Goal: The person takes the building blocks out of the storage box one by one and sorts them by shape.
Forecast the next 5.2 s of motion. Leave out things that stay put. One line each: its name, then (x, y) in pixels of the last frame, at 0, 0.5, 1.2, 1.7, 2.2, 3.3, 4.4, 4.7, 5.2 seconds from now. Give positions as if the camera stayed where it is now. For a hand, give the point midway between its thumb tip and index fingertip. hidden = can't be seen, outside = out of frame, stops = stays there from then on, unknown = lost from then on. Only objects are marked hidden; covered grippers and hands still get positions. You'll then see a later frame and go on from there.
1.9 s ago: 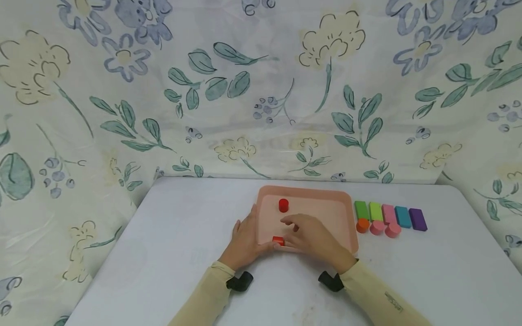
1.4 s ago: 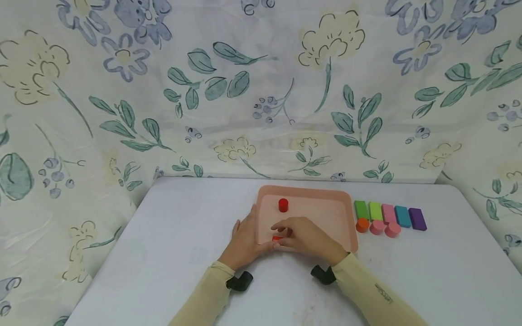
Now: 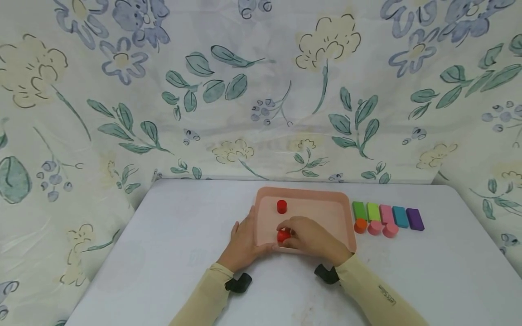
red cylinder block: (283, 236) (290, 232) (303, 229) (314, 228) (325, 228) (357, 229) (389, 225) (395, 224) (404, 224)
right hand: (266, 237) (275, 234) (287, 231) (297, 230) (308, 229) (340, 229) (372, 224) (377, 224) (389, 224)

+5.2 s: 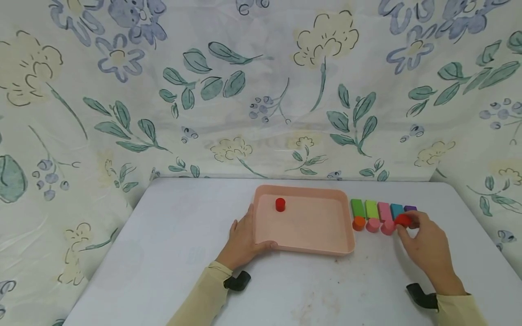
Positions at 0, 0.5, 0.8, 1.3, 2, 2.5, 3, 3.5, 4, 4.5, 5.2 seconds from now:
right hand: (387, 222) (390, 223) (391, 225) (390, 226) (389, 226) (387, 221) (367, 215) (348, 208) (327, 196) (307, 190) (281, 191)

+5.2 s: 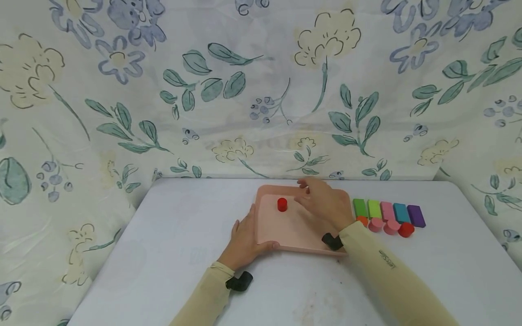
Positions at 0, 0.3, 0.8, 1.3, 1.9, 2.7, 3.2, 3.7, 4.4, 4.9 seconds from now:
red cylinder block: (282, 205) (282, 205) (282, 204) (283, 203) (285, 201) (293, 199) (306, 198) (319, 202) (339, 209) (354, 214)
right hand: (282, 192) (274, 195) (268, 201) (268, 205) (271, 202) (277, 201) (290, 200) (301, 202) (323, 208) (337, 213)

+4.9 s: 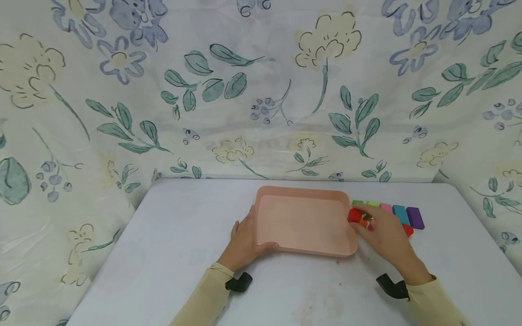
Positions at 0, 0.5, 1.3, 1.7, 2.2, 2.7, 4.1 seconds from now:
red cylinder block: (354, 216) (366, 220) (393, 222) (406, 224) (417, 223) (424, 226) hidden
right hand: (337, 215) (349, 220) (374, 223) (389, 225) (400, 223) (408, 224) unknown

